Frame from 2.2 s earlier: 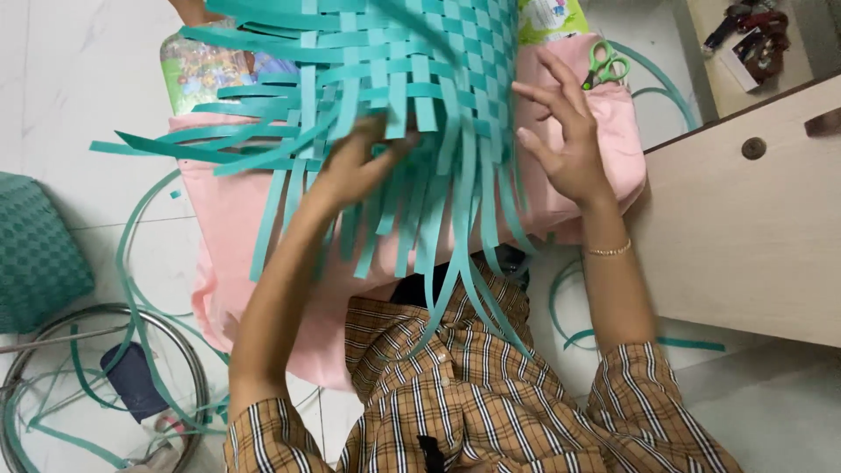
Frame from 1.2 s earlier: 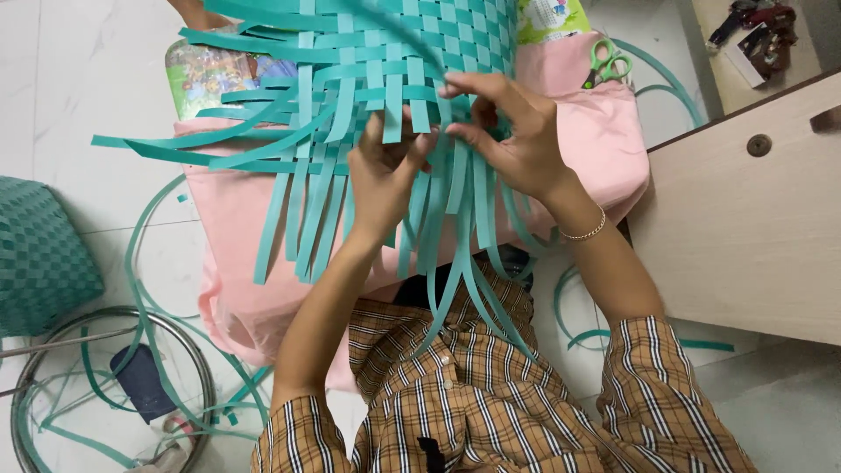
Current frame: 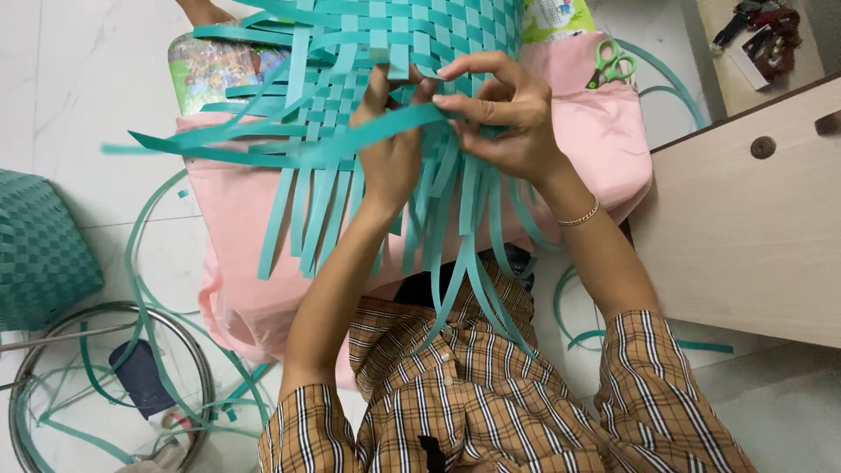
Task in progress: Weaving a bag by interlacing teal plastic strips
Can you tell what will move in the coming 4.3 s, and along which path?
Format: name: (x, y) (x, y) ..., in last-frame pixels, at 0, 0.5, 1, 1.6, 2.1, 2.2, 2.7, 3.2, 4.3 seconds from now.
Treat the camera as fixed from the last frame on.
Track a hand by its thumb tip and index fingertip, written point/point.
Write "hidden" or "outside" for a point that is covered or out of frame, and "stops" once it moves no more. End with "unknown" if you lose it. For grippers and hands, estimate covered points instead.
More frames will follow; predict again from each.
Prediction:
partly woven teal plastic bag: (401, 79) (397, 79) (396, 80) (398, 86) (398, 89) (400, 89) (401, 91) (399, 93) (406, 97)
left hand: (428, 83)/(414, 69) (382, 107)/(372, 100) (369, 128)/(392, 126) (397, 125)/(340, 105) (395, 138)/(375, 132) (385, 152)/(378, 138) (369, 133)/(348, 112) (357, 129)/(360, 122) (370, 122)/(350, 114)
right hand: (448, 124)/(436, 108) (437, 127)/(437, 82) (426, 115)/(409, 86) (423, 124)/(375, 66) (423, 136)/(376, 99) (422, 138)/(379, 103) (417, 142)/(373, 114) (427, 147)/(360, 121) (384, 122)/(374, 109)

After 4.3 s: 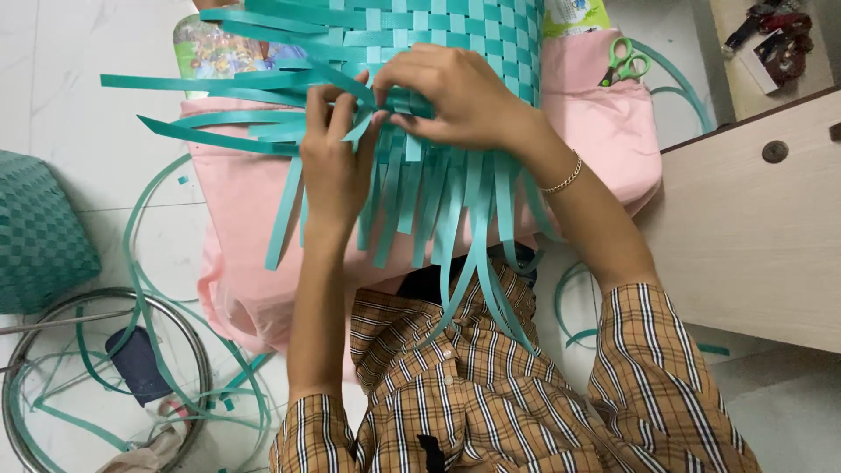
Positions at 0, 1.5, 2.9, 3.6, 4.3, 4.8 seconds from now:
left hand: (383, 113)/(363, 104) (318, 119)/(310, 70) (326, 67)/(323, 29) (373, 90)/(370, 63) (377, 120)/(382, 75) (358, 93)/(367, 59)
right hand: (396, 114)/(387, 100) (408, 119)/(387, 118) (397, 145)/(361, 123) (400, 75)/(389, 42) (418, 125)/(406, 87) (505, 12)/(468, 8)

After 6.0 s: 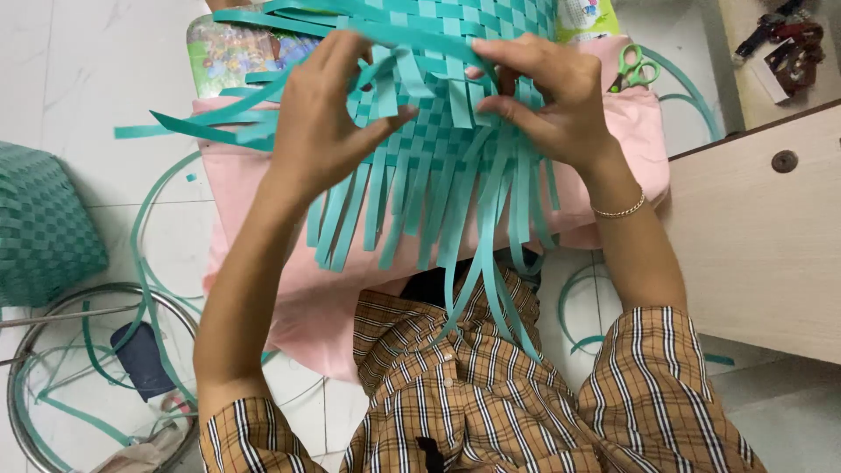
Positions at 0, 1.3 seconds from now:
left hand: (412, 110)/(380, 55) (435, 109)/(431, 95)
right hand: (472, 109)/(475, 53) (489, 137)/(487, 100)

